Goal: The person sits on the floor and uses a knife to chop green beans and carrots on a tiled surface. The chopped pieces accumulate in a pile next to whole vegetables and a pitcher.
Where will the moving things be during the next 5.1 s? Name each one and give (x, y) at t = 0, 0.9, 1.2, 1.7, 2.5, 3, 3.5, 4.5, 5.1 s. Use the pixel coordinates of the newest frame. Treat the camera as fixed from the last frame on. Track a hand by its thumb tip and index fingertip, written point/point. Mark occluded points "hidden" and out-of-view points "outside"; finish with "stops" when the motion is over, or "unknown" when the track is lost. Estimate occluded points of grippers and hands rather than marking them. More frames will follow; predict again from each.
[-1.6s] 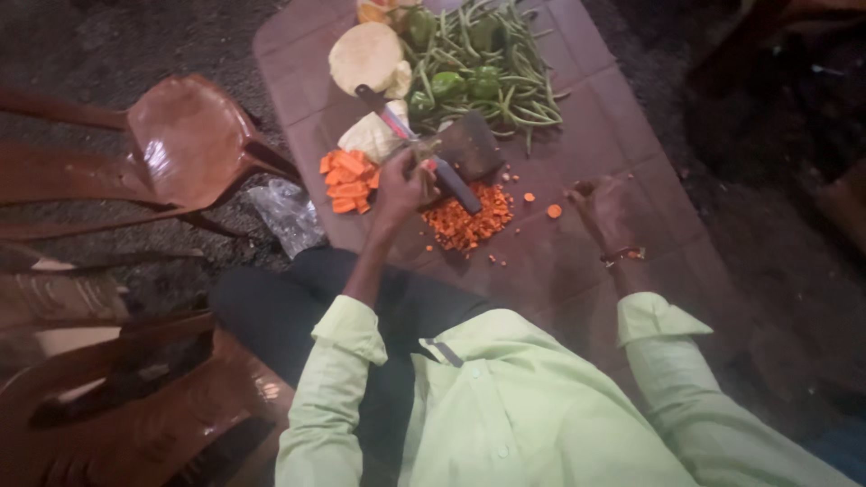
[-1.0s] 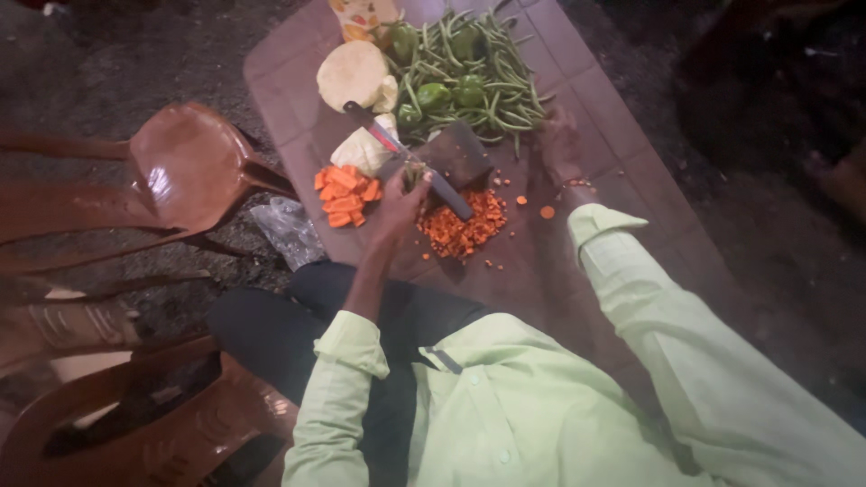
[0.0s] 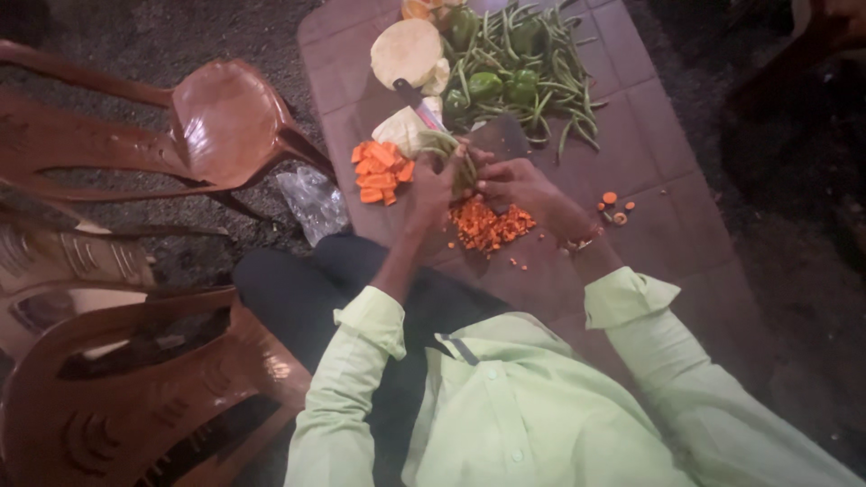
bunch of green beans: (455, 156) (456, 165) (483, 187) (453, 165) (487, 175) (488, 172) (459, 174) (445, 165) (439, 158)
green bean: hidden hidden hidden hidden hidden hidden (583, 137) (591, 108) hidden
left hand: (460, 149)/(465, 143) (455, 162)/(470, 159) (487, 196)/(493, 200) (459, 160)/(468, 164) (476, 191)/(483, 170) (476, 188)/(479, 172) (478, 173)/(476, 177) (473, 162)/(481, 167) (455, 153)/(469, 155)
right hand: (482, 183)/(474, 184) (481, 205)/(473, 194) (491, 219)/(482, 211) (485, 215)/(477, 209) (533, 175)/(539, 154) (514, 168)/(508, 166) (589, 191)/(591, 191) (594, 127)/(606, 118) (464, 172)/(465, 157)

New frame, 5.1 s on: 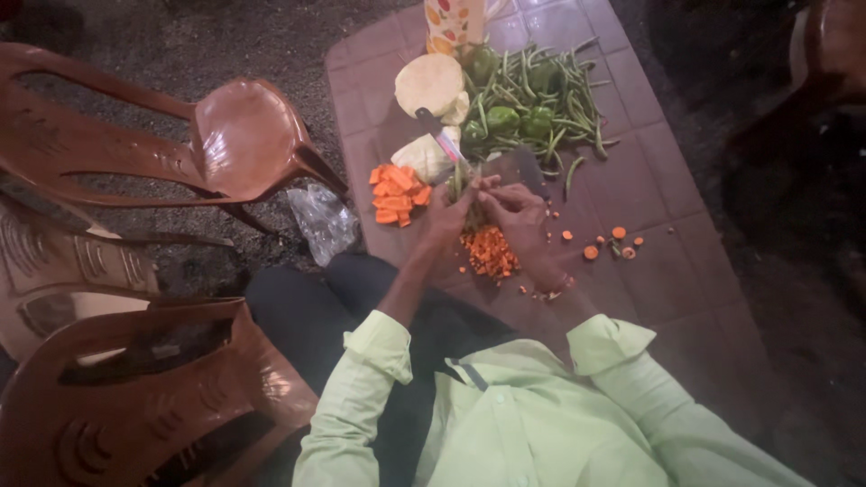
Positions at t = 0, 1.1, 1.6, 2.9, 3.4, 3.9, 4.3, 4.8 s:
bunch of green beans: (460, 184) (476, 191) (481, 201) (456, 203) (440, 183) (439, 182) (458, 200) (476, 196)
curved green bean: (570, 176) (570, 176) (570, 176) (570, 176) (570, 176) (577, 163) (529, 154) hidden
left hand: (476, 180)/(489, 182) (488, 197)/(484, 198) (492, 217)/(492, 211) (443, 168)/(455, 174) (435, 159)/(444, 175) (461, 171)/(456, 179) (473, 177)/(484, 169) (483, 204)/(494, 184)
right hand: (483, 198)/(485, 184) (510, 174)/(502, 163) (504, 196)/(498, 191) (477, 223)/(472, 221) (500, 197)/(493, 201) (577, 181)/(582, 178) (541, 186)/(540, 175) (514, 175)/(501, 173)

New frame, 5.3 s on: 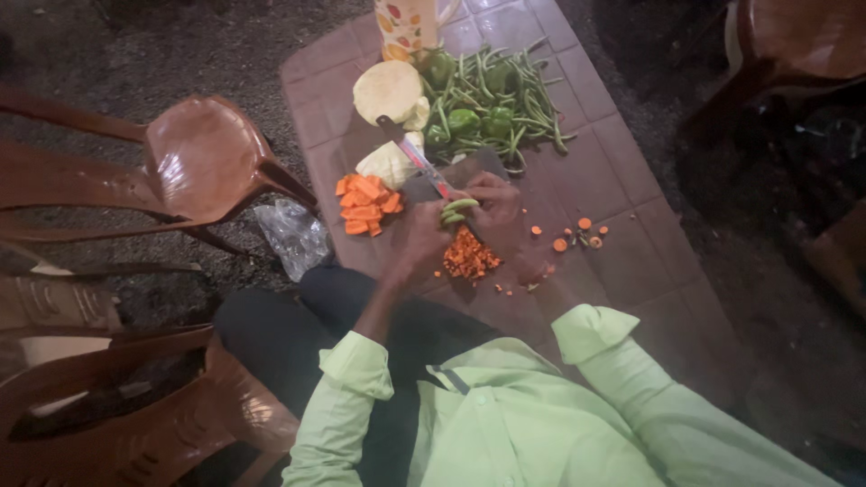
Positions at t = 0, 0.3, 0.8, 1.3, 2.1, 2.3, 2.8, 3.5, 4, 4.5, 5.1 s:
bunch of green beans: (456, 211) (452, 206) (417, 199) (417, 200) (412, 198) (408, 197) (406, 189) (413, 226) (397, 202) (413, 206) (419, 228)
slender green bean: (559, 137) (559, 137) (559, 137) (564, 152) (423, 192) (417, 189) hidden hidden hidden hidden hidden
left hand: (451, 225)/(455, 214) (459, 211)/(460, 217) (435, 195)/(430, 210) (441, 204)/(429, 215) (424, 183)/(442, 179) (416, 180)/(433, 177) (424, 183)/(430, 188) (433, 238)/(438, 232) (413, 206)/(419, 203) (427, 204)/(426, 204) (431, 238)/(436, 235)
right hand: (461, 199)/(455, 193) (505, 191)/(500, 186) (565, 180)/(581, 172) (560, 172)/(567, 171) (438, 206)/(435, 197) (431, 207)/(430, 194) (434, 167)/(430, 147) (444, 204)/(446, 213) (459, 183)/(442, 184) (445, 190)/(441, 188) (458, 249)/(447, 250)

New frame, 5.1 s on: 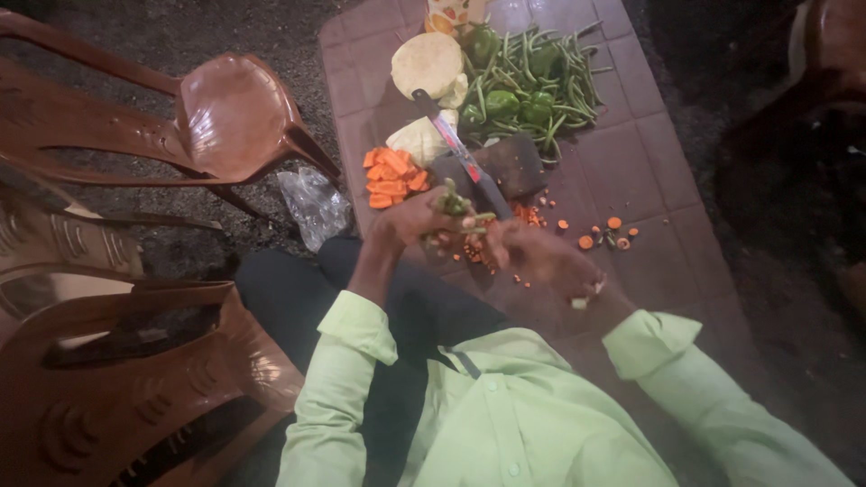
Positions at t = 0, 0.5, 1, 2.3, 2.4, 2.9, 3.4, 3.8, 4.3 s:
bunch of green beans: (453, 212) (431, 180) (441, 185) (430, 178) (432, 178) (430, 180) (439, 186) (463, 174) (453, 174)
green bean: hidden hidden hidden (564, 151) (564, 151) (561, 139) (573, 148) (493, 161) hidden
left hand: (465, 224)/(470, 222) (434, 150)/(453, 146) (445, 161)/(458, 158) (462, 168)/(464, 164) (460, 167)/(464, 165) (458, 171)/(462, 168) (462, 168)/(470, 167) (484, 176)/(496, 165) (481, 181)/(477, 190)
right hand: (490, 239)/(478, 239) (599, 225)/(603, 220) (522, 205)/(525, 196) (608, 118)/(610, 110) (603, 116)/(600, 108) (557, 135)/(564, 134) (577, 148)/(585, 135) (519, 152)/(510, 153) (487, 162)/(482, 153)

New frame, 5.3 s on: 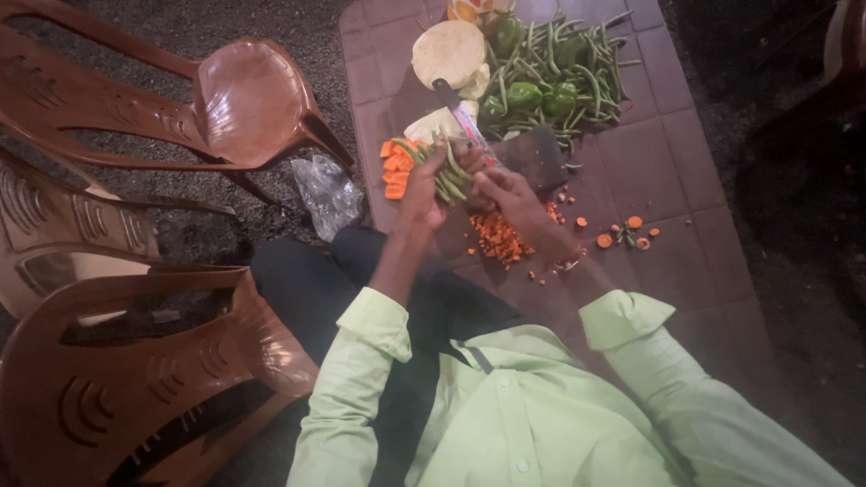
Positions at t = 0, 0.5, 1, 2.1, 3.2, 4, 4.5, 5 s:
black-handled knife with red label: (478, 142) (478, 142) (478, 142) (563, 176) (528, 157) (533, 156) (521, 163) (514, 170)
bunch of green beans: (441, 170) (446, 174) (435, 171) (515, 159) (512, 164) (511, 164) (500, 166) (502, 174)
left hand: (438, 139)/(454, 149) (452, 146)/(452, 149) (448, 140)/(447, 164) (522, 175)/(496, 150) (506, 180)/(503, 165) (512, 172)/(508, 155) (507, 185)/(509, 163) (502, 193)/(500, 170)
right hand: (478, 177)/(477, 192) (483, 177)/(484, 167) (638, 212)/(641, 220) (565, 219)/(569, 203) (524, 212)/(537, 209) (538, 223)/(564, 199) (536, 236)/(551, 211) (531, 238)/(545, 230)

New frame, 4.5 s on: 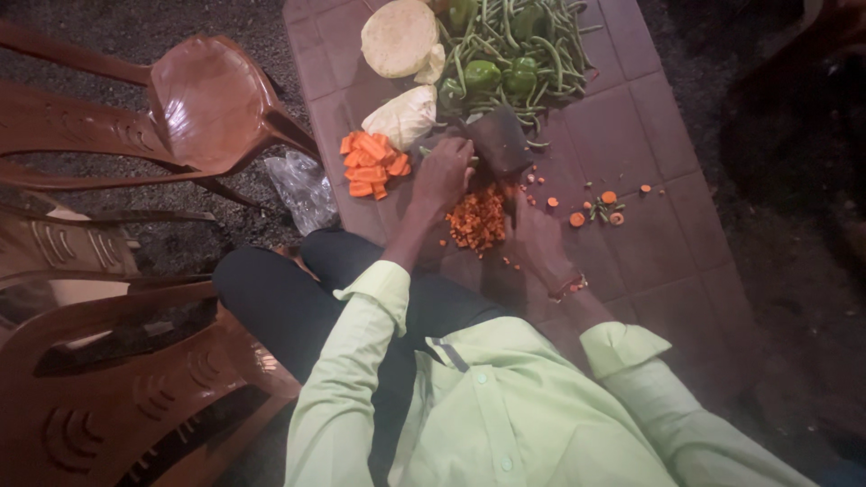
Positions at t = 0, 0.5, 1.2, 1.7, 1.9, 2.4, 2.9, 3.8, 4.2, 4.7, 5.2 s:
black-handled knife with red label: (484, 146) (480, 153) (484, 153) (484, 153) (484, 154) (492, 178) (483, 164) (486, 160) (483, 155) (482, 167) (484, 172)
bunch of green beans: (461, 152) (464, 161) (467, 159) (461, 163) (466, 165) (468, 158) (464, 160) (472, 164) (476, 156) (475, 166) (473, 172)
left hand: (471, 171)/(470, 148) (466, 180)/(461, 157) (470, 171)/(467, 156) (467, 176)/(472, 162) (468, 177)/(469, 150) (468, 169)/(468, 159) (472, 171)/(470, 174) (465, 182)/(468, 173) (472, 167)/(467, 165) (468, 172)/(465, 167) (467, 179)/(462, 175)
right hand: (507, 220)/(520, 192) (503, 222)/(517, 212) (504, 221)/(519, 210) (505, 220)/(519, 204) (505, 222)/(520, 214) (504, 223)/(514, 214) (499, 213)/(510, 189) (506, 216)/(518, 189) (494, 210)/(506, 181) (497, 215)/(508, 186) (506, 214)/(517, 185)

